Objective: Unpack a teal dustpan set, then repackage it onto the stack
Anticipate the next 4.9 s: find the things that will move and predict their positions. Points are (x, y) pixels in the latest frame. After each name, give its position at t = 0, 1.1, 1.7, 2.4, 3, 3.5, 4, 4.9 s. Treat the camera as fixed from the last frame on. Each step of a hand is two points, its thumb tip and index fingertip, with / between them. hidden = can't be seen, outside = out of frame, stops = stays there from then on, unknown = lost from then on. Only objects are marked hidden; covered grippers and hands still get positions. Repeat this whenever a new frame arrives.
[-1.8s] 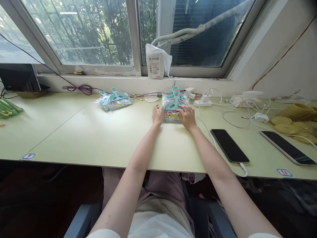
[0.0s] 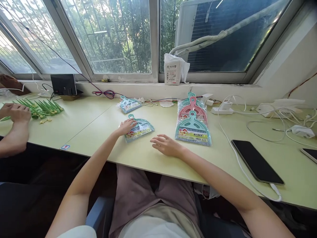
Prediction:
teal dustpan: (138, 128) (144, 120) (153, 124) (155, 119) (151, 121) (160, 115) (160, 116) (159, 119)
teal hand brush: (137, 127) (142, 119) (150, 122) (152, 118) (148, 119) (158, 113) (159, 116) (162, 122)
colorful label card: (139, 134) (146, 126) (158, 128) (160, 124) (157, 128) (165, 124) (154, 138) (154, 144)
clear plastic bag: (138, 129) (144, 121) (151, 124) (146, 116) (119, 107) (128, 108) stops
left hand: (136, 123)/(137, 121) (136, 113)/(135, 113) (143, 128)/(142, 127) (140, 123)/(141, 125) (121, 118)/(121, 119) (141, 110)/(149, 119) unknown
right hand: (157, 147)/(153, 147) (153, 129)/(151, 130) (159, 126)/(164, 122) (158, 123)/(164, 119) (156, 123)/(161, 120) (165, 121)/(169, 119) (155, 136)/(155, 127) (158, 124)/(160, 122)

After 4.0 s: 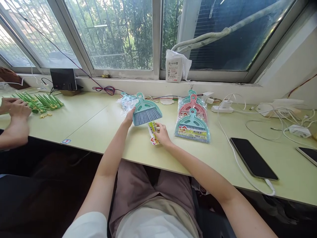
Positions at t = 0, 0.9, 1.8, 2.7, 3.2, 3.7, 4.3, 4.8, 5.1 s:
teal dustpan: (160, 113) (159, 116) (160, 114) (145, 119) stops
teal hand brush: (159, 113) (162, 119) (163, 118) (152, 127) (150, 139) (152, 143) stops
right hand: (155, 132)/(154, 124) (159, 120)/(160, 118) (159, 118)/(162, 115) (142, 135)/(150, 129) (140, 138)/(148, 134) (147, 134)/(148, 133) (147, 140)/(149, 137) stops

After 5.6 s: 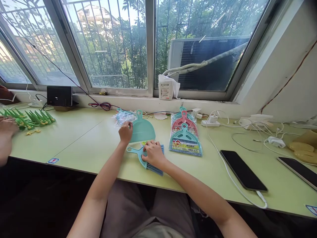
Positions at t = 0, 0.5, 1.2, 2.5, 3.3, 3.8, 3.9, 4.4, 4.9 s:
teal dustpan: (142, 130) (144, 126) (155, 131) (156, 135) (135, 124) (141, 125) stops
teal hand brush: (147, 158) (151, 143) (157, 132) (158, 134) (134, 124) (139, 124) stops
colorful label card: (145, 143) (145, 143) (145, 143) (145, 143) (138, 148) (141, 154) (142, 155) (141, 154) (147, 152)
left hand: (132, 124)/(132, 125) (135, 122)/(134, 125) (151, 128)/(154, 125) (152, 133)/(154, 129) (131, 125)/(130, 124) (139, 127)/(136, 123) stops
right hand: (143, 155)/(145, 153) (152, 134)/(154, 134) (159, 129)/(161, 131) (159, 128)/(157, 129) (134, 167)/(131, 160) (138, 160)/(137, 157) (139, 159)/(138, 150) (146, 159)/(137, 151) (149, 159)/(144, 144)

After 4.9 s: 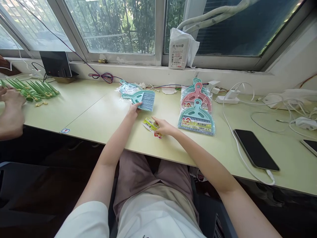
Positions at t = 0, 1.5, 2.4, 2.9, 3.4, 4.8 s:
teal dustpan: (144, 100) (162, 99) (163, 97) (162, 97) (165, 95) (165, 101)
teal hand brush: (142, 99) (158, 97) (160, 96) (158, 95) (161, 93) (162, 100)
colorful label card: (152, 127) (168, 105) (170, 100) (169, 100) (172, 98) (171, 102)
clear plastic bag: (129, 91) (129, 91) (129, 91) (129, 91) (129, 91) (137, 92)
left hand: (143, 102)/(139, 98) (161, 109)/(158, 97) (163, 108)/(157, 95) (161, 109)/(157, 94) (148, 96)/(152, 94) (141, 100)/(142, 101)
right hand: (154, 133)/(149, 119) (170, 101)/(176, 103) (169, 101)/(169, 103) (167, 103)/(169, 103) (170, 103)/(172, 102) (170, 105)/(172, 104)

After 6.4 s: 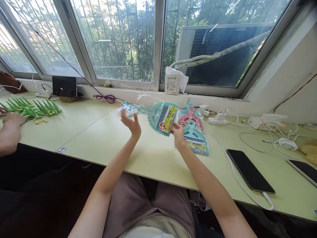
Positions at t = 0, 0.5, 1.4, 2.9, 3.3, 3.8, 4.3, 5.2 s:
teal dustpan: (162, 118) (172, 117) (160, 120) (171, 114) (177, 117) (176, 116) (171, 113) (175, 113)
teal hand brush: (158, 116) (168, 115) (157, 120) (169, 112) (176, 114) (174, 114) (169, 110) (173, 110)
colorful label card: (169, 120) (177, 120) (168, 120) (176, 121) (180, 125) (178, 124) (174, 119) (177, 118)
clear plastic bag: (148, 108) (161, 115) (155, 119) (170, 113) (178, 115) (176, 115) (171, 112) (175, 112)
left hand: (133, 112)/(126, 108) (149, 116)/(146, 114) (145, 119)/(149, 114) (170, 123)/(167, 121) (174, 127)/(173, 124) (173, 126)/(171, 123) (167, 122)/(166, 120) (164, 115)/(166, 116)
right hand: (167, 123)/(169, 121) (175, 122)/(175, 120) (169, 124)/(172, 117) (175, 122)/(182, 118) (187, 118)/(191, 117) (187, 118)/(192, 117) (177, 119)/(178, 118) (176, 121)/(181, 121)

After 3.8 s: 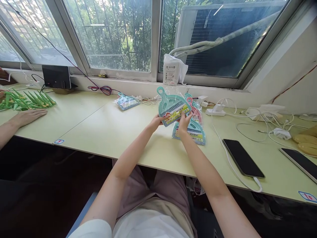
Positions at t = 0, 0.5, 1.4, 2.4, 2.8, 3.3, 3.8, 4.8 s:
teal dustpan: (173, 108) (168, 104) (172, 104) (172, 105) (171, 104) (172, 104) (171, 104) (159, 105)
teal hand brush: (172, 105) (166, 102) (171, 101) (170, 102) (170, 101) (170, 102) (170, 102) (158, 102)
colorful label card: (176, 115) (172, 110) (174, 110) (174, 111) (174, 110) (174, 111) (174, 110) (160, 110)
clear plastic bag: (173, 106) (168, 103) (172, 102) (172, 103) (171, 103) (172, 104) (171, 104) (159, 106)
left hand: (170, 117)/(168, 115) (164, 113)/(163, 112) (161, 106)/(164, 108) (169, 112)/(168, 113) (170, 114)/(168, 113) (170, 115)/(168, 113) (170, 116)/(168, 113) (154, 113)/(153, 111)
right hand: (184, 109)/(190, 108) (174, 110)/(175, 109) (174, 113)/(178, 112) (174, 114)/(177, 113) (173, 113)/(177, 113) (174, 113)/(177, 113) (173, 113)/(177, 113) (179, 113)/(177, 104)

